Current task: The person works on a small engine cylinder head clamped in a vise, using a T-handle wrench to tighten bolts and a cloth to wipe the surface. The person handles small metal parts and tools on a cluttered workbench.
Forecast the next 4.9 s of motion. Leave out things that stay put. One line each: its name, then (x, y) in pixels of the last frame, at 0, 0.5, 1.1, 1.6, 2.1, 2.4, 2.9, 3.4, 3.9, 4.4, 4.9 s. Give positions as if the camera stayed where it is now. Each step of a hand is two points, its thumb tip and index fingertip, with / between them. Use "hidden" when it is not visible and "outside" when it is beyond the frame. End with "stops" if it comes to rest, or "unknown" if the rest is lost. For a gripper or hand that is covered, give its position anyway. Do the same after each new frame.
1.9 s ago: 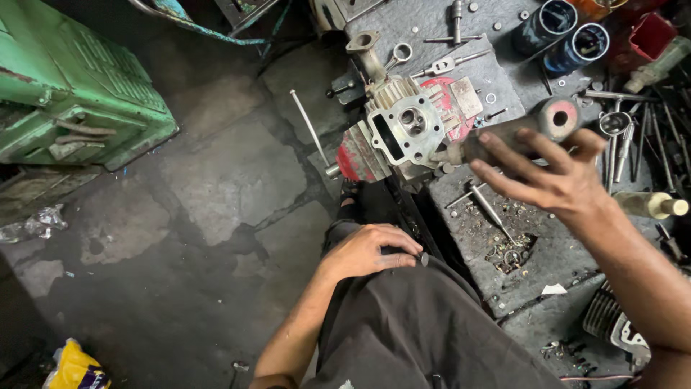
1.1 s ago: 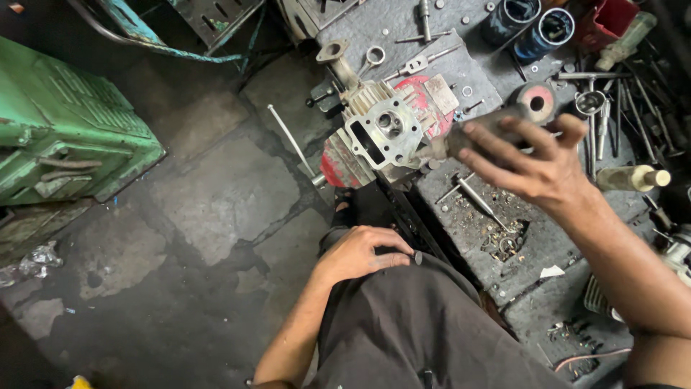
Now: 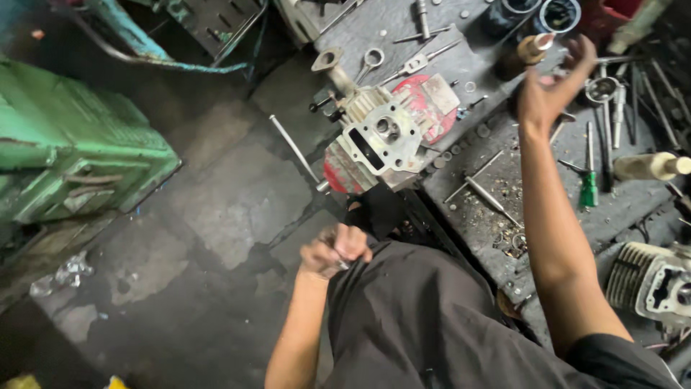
left hand: (328, 256)/(335, 250) (327, 278)/(323, 287) (329, 274)/(332, 288) (321, 258)/(322, 260) (299, 220)/(303, 209) (341, 244)/(339, 240) (351, 216)/(354, 200) (353, 216)/(358, 206) (373, 216)/(379, 209) (380, 219)/(385, 212) (380, 220)/(386, 216)
right hand: (534, 72)/(582, 36) (420, 183)/(420, 160) (454, 172)/(460, 152) (467, 277)/(450, 259) (441, 172)/(434, 154) (423, 178)/(413, 163) (416, 181)/(407, 163) (412, 184)/(404, 165) (412, 190)/(404, 167) (408, 189)/(400, 163) (407, 185)/(400, 162)

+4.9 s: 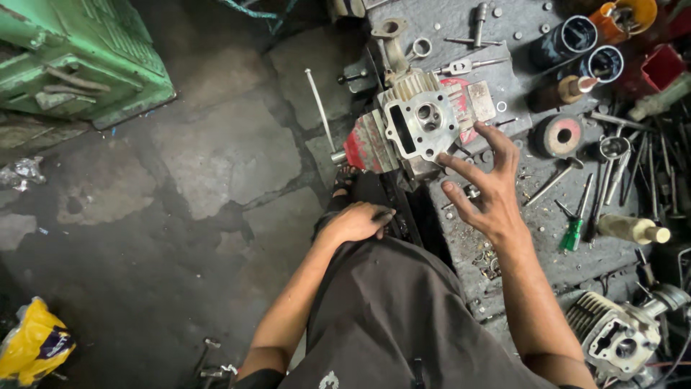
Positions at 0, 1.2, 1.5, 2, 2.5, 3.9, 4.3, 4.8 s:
right hand: (442, 184)/(443, 160) (450, 186)/(459, 145) (434, 185)/(437, 151) (460, 176)/(454, 147) (551, 184)/(501, 173) (468, 158)/(438, 147) (495, 176)/(465, 138) (429, 195)/(435, 157)

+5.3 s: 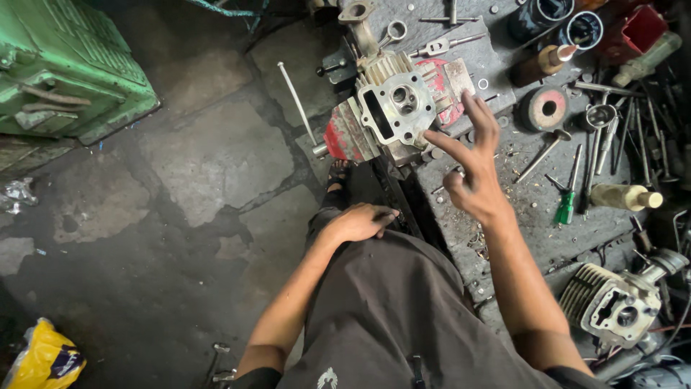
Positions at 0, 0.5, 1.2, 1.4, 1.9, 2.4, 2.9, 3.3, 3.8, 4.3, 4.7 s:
right hand: (447, 169)/(427, 137) (568, 118)/(495, 141) (426, 187)/(428, 150) (448, 181)/(448, 150) (432, 177)/(430, 152) (431, 180)/(427, 152) (432, 179)/(431, 139) (434, 182)/(437, 156) (427, 174)/(425, 151) (429, 177)/(436, 139) (434, 187)/(436, 150)

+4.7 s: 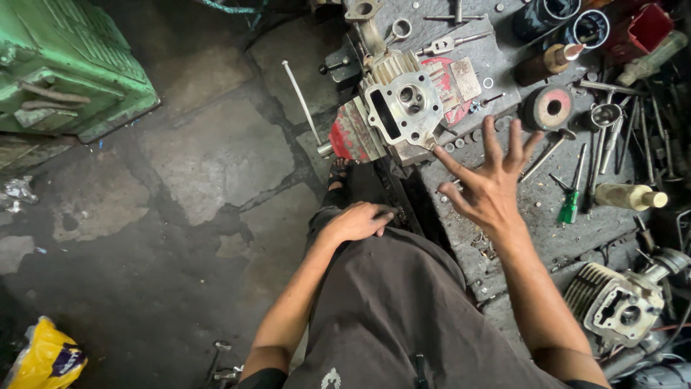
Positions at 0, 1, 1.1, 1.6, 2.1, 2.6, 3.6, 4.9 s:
left hand: (391, 216)/(394, 214) (396, 217)/(393, 222) (394, 218)/(388, 226) (324, 214)/(324, 212) (333, 226)/(323, 231) (341, 231)/(328, 239) (325, 220)/(315, 230) (336, 197)/(325, 199)
right hand: (436, 184)/(438, 148) (444, 175)/(431, 142) (444, 178)/(429, 148) (459, 168)/(474, 148) (437, 174)/(437, 149) (438, 175)/(438, 153) (439, 184)/(438, 156) (454, 183)/(447, 157)

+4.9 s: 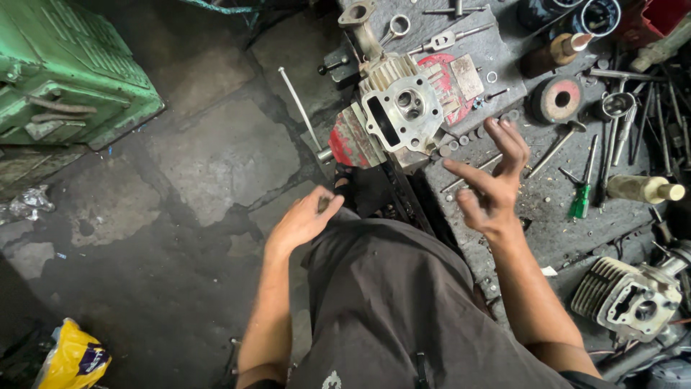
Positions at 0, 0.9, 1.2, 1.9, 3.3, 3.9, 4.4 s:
small engine valve: hidden (457, 210) (493, 219) (496, 237) (456, 220) stops
left hand: (338, 201)/(327, 203) (434, 215)/(441, 207) (470, 237)/(485, 237) (476, 237)/(489, 241) (466, 237)/(449, 225) stops
right hand: (456, 188)/(449, 161) (513, 200)/(463, 183) (520, 226)/(482, 202) (491, 266)/(475, 210) (456, 237)/(493, 195) (438, 230)/(452, 221) (429, 239)/(460, 198)

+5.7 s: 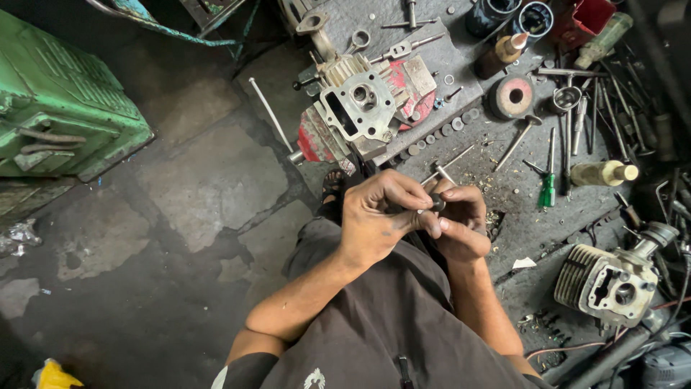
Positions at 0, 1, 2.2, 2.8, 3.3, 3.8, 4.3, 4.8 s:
small engine valve: (430, 205) (429, 203) (429, 201) (433, 202) (435, 206) (354, 196) (345, 209) (372, 224)
left hand: (433, 215)/(419, 206) (428, 212)/(418, 203) (430, 208)/(416, 200) (422, 201)/(422, 201) (423, 204)/(420, 208) (347, 198)/(336, 193) (342, 213)/(329, 207) (364, 227)/(352, 233)
right hand: (444, 225)/(449, 199) (434, 224)/(443, 189) (435, 224)/(441, 189) (431, 224)/(437, 188) (427, 222)/(427, 200) (411, 172)/(419, 139) (436, 154)/(395, 134) (385, 229)/(395, 223)

